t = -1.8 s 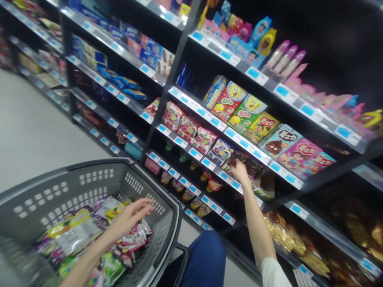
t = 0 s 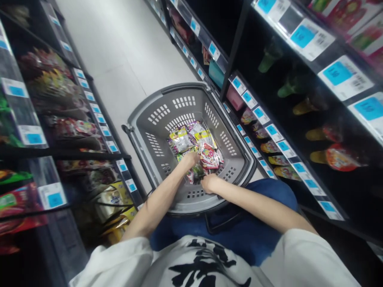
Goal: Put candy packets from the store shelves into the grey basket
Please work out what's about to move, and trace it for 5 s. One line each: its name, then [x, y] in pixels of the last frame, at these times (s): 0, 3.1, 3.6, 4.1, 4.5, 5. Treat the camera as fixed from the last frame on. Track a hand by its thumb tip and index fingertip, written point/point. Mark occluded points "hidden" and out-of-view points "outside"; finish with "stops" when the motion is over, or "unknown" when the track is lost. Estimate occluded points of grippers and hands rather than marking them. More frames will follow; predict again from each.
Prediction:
dark red candy packet: hidden outside outside hidden [256, 171] [203, 172]
right hand: [206, 189]/[202, 186] outside outside unknown

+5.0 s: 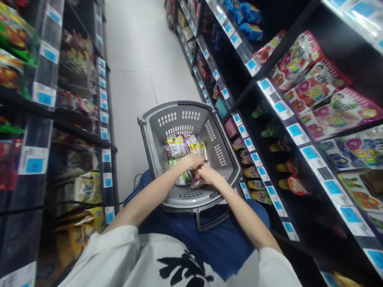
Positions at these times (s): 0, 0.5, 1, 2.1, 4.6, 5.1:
yellow QQ candy packet: [196, 147] [196, 147] [203, 143] [229, 159] outside outside
yellow QQ candy packet: [175, 147] [175, 147] [175, 147] [175, 147] [195, 141] [234, 145]
right hand: [204, 179]/[199, 180] [205, 154]/[204, 149] [204, 146]/[203, 144] [245, 158]/[240, 158] [209, 163]/[211, 160] [230, 140]/[233, 135]

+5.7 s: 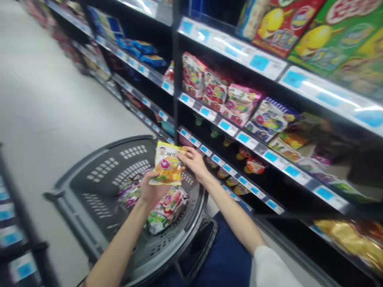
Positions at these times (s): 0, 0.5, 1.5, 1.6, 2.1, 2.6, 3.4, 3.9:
yellow QQ candy packet: [168, 164] [169, 167] [170, 166] [170, 167] [171, 167] [185, 162] stops
left hand: [162, 171]/[175, 160] [160, 175]/[176, 162] [163, 184]/[180, 160] [163, 184]/[181, 160] [177, 184]/[179, 159] [185, 185]/[189, 175] [181, 181]/[188, 176] [180, 179]/[188, 176]
right hand: [178, 152]/[179, 150] [177, 153]/[181, 151] [179, 153]/[182, 153] [178, 153]/[182, 153] [173, 156]/[179, 148] [197, 142]/[184, 146] stops

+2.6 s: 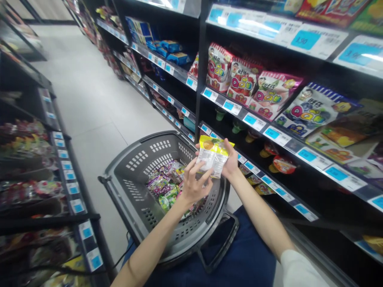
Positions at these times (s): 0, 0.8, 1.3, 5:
yellow QQ candy packet: [212, 156] [213, 157] [213, 157] [327, 142]
left hand: [208, 180]/[213, 170] [205, 175]/[213, 170] [204, 173]/[213, 170] [189, 182]/[191, 177]
right hand: [223, 137]/[209, 141] [224, 137]/[207, 140] [223, 138]/[207, 142] [188, 177]/[192, 175]

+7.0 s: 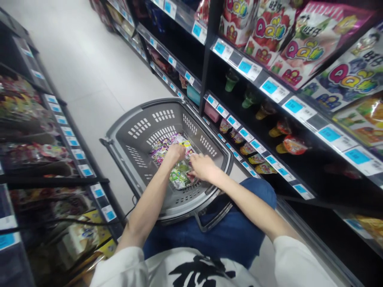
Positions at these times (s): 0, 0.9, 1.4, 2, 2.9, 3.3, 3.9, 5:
green QQ candy packet: [183, 163] [192, 147] [207, 131] [207, 131] [203, 123] [216, 130] [217, 130] [212, 129]
right hand: [190, 173]/[192, 160] [190, 141]/[191, 140] [217, 117]/[215, 122] [219, 116]/[217, 121] [210, 119]/[214, 115] [223, 113]/[215, 112] [231, 110]/[218, 112] [224, 113]/[212, 116]

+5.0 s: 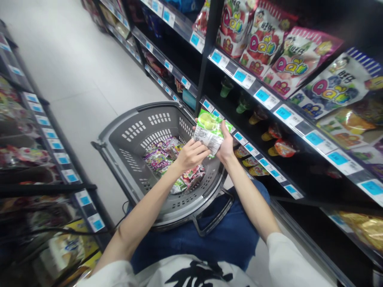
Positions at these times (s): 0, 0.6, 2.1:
right hand: [222, 118]/[210, 120] [221, 118]/[208, 116] [213, 138]/[216, 129]

